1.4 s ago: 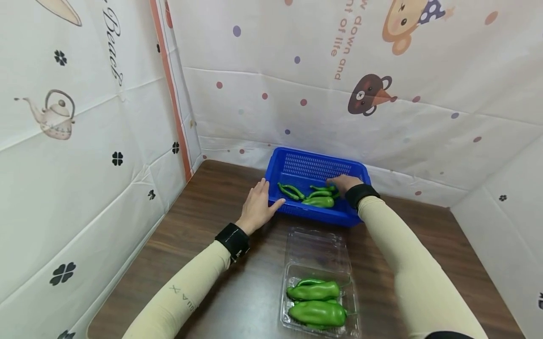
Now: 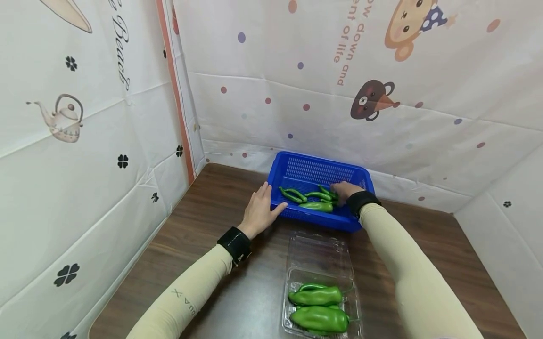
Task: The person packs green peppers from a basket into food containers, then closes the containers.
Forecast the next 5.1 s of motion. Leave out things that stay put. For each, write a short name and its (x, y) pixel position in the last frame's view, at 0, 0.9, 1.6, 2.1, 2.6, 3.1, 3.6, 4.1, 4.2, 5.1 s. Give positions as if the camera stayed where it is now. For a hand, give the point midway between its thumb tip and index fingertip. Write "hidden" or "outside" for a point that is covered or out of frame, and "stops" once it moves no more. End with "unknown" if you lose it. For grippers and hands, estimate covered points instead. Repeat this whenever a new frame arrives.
small curved green pepper: (316, 194) (317, 192) (323, 191) (328, 186) (325, 189) (314, 188) (310, 186) stops

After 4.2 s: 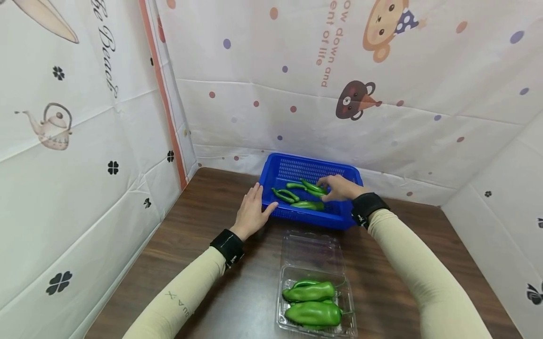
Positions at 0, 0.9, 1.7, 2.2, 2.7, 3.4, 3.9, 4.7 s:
pair of long green peppers: (315, 189) (317, 191) (318, 216) (321, 239) (324, 258) (318, 285) (310, 293) (307, 296)
left hand: (270, 195) (286, 214) (295, 250) (295, 273) (292, 287) unknown
right hand: (320, 193) (323, 197) (324, 222) (328, 247) (331, 264) (328, 294) (318, 302) (306, 306)

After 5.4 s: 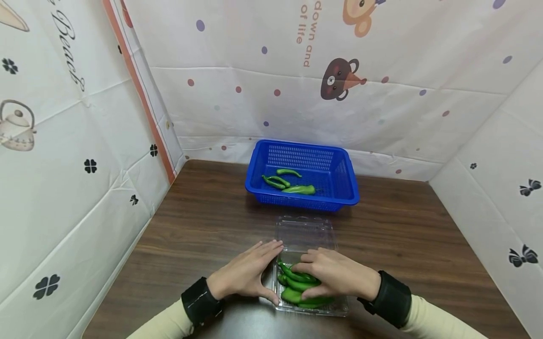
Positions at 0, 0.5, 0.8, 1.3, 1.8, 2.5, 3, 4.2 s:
small curved green pepper: (288, 171) (288, 171) (288, 171) (288, 171) (288, 171) (288, 171) (288, 171) (277, 171)
left hand: (283, 277) (283, 254) (275, 223) (265, 197) (262, 188) (257, 182) (256, 180) unknown
right hand: (299, 289) (298, 272) (295, 240) (292, 193) (292, 175) (289, 170) (289, 166) (281, 172)

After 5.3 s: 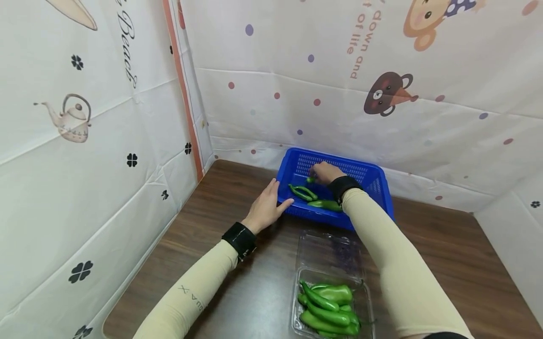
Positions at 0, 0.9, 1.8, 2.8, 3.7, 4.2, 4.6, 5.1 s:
small curved green pepper: (311, 180) (323, 179) (335, 198) (339, 254) (334, 274) (326, 278) (324, 280) (319, 280)
left hand: (287, 191) (289, 190) (296, 202) (318, 246) (323, 287) (320, 299) stops
right hand: (315, 181) (326, 183) (336, 204) (341, 263) (335, 284) (328, 285) stops

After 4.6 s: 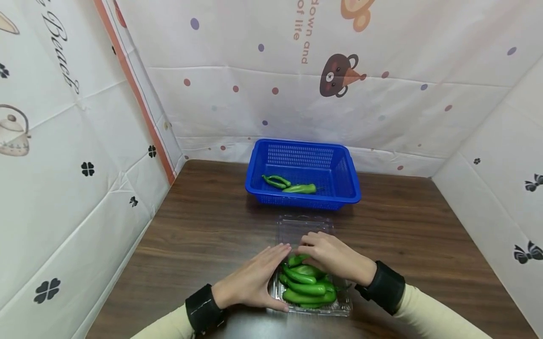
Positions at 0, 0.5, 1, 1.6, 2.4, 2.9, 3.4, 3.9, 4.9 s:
left hand: (291, 281) (291, 280) (291, 281) (290, 258) (261, 193) (261, 186) stops
right hand: (301, 264) (301, 266) (301, 266) (301, 260) (298, 208) (295, 182) (288, 177) (284, 176) (283, 184)

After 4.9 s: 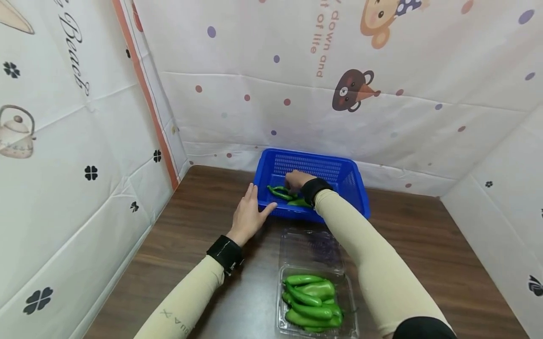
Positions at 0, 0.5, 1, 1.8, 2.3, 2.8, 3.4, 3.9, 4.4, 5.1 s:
pair of thin green peppers: (283, 193) (286, 192) (288, 192) (296, 194) (300, 194) (306, 196) (310, 201) (315, 221) (319, 243) (321, 280)
left hand: (267, 194) (267, 195) (268, 195) (267, 195) (266, 197) (267, 206) (278, 227) (292, 261) (289, 280) (288, 286)
right hand: (290, 195) (291, 190) (296, 188) (302, 191) (306, 191) (313, 193) (317, 198) (322, 218) (327, 240) (327, 274)

